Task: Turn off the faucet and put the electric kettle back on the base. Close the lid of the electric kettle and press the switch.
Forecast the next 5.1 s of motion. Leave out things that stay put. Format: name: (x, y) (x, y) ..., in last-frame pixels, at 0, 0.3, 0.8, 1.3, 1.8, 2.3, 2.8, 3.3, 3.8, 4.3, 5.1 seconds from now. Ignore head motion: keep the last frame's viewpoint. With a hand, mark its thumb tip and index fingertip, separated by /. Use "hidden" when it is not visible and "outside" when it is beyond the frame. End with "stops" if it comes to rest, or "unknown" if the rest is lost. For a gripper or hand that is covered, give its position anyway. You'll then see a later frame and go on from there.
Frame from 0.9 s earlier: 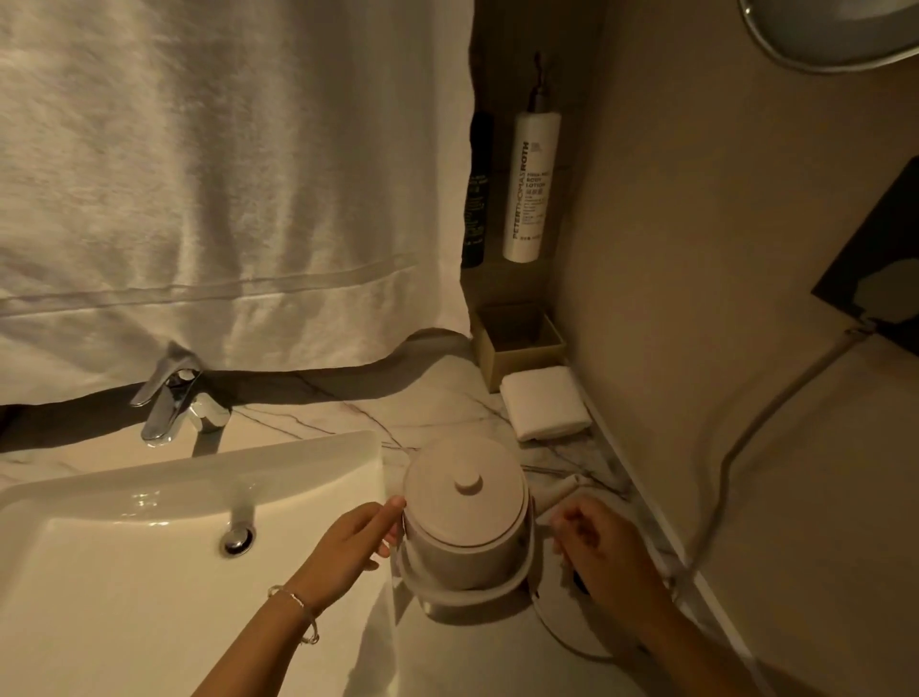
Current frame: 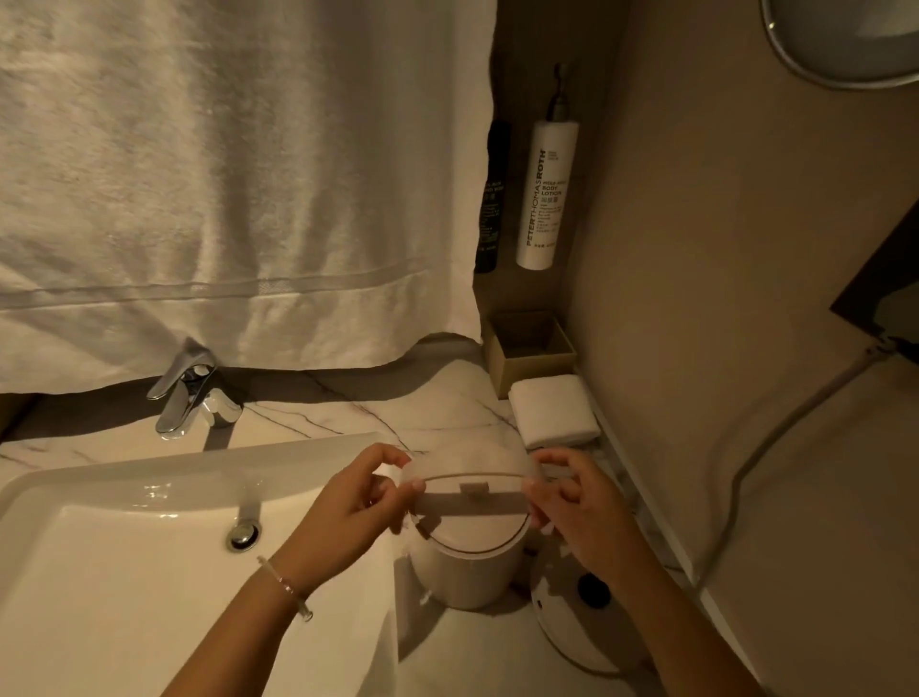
pale pink electric kettle: (470, 535) (468, 527) (464, 521) (505, 514) (639, 577) (644, 586) (632, 568) (623, 570) (622, 580) (615, 579) (612, 570)
left hand: (420, 483)/(418, 466) (425, 454)/(420, 469) (432, 452)/(425, 474) (478, 405)/(469, 439) (621, 469)/(604, 497) (626, 480)/(615, 510) (611, 469)/(588, 490) (591, 441)/(568, 480) (568, 514)/(556, 511) (536, 582)/(531, 571) (534, 584)/(528, 567)
right hand: (520, 480)/(525, 458) (515, 445)/(520, 457) (510, 437)/(516, 461) (587, 415)/(579, 444) (724, 495)/(712, 517) (718, 507)/(731, 549) (699, 486)/(719, 530) (690, 498)/(698, 519) (669, 598)/(695, 606) (629, 691)/(651, 695) (761, 684)/(748, 680)

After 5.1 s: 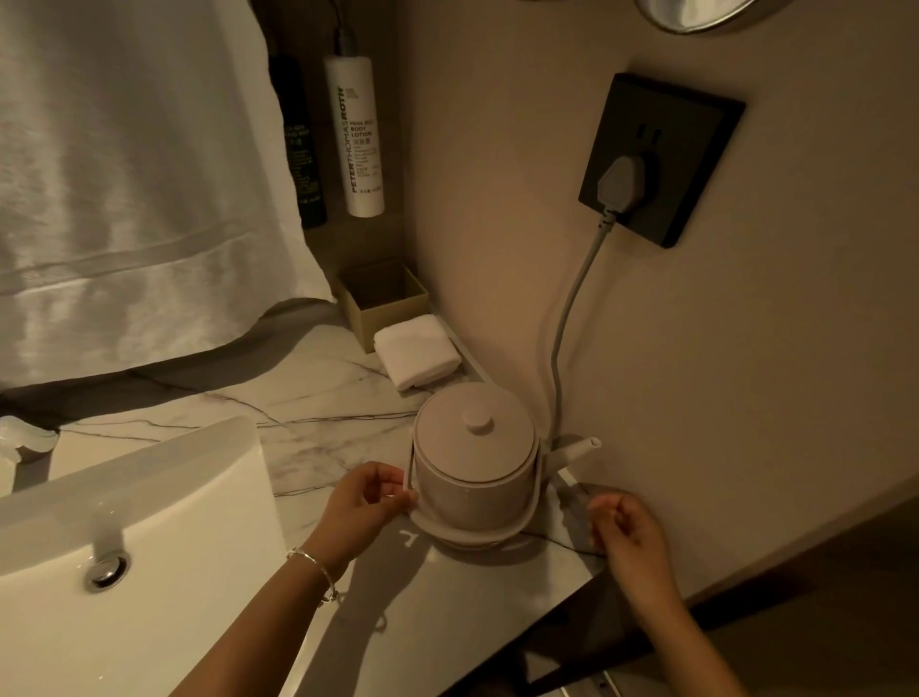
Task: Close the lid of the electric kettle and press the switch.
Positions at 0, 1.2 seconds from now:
left hand: (413, 497)/(407, 486) (407, 470)/(402, 474)
right hand: (595, 508)/(584, 508) (569, 503)/(561, 504)

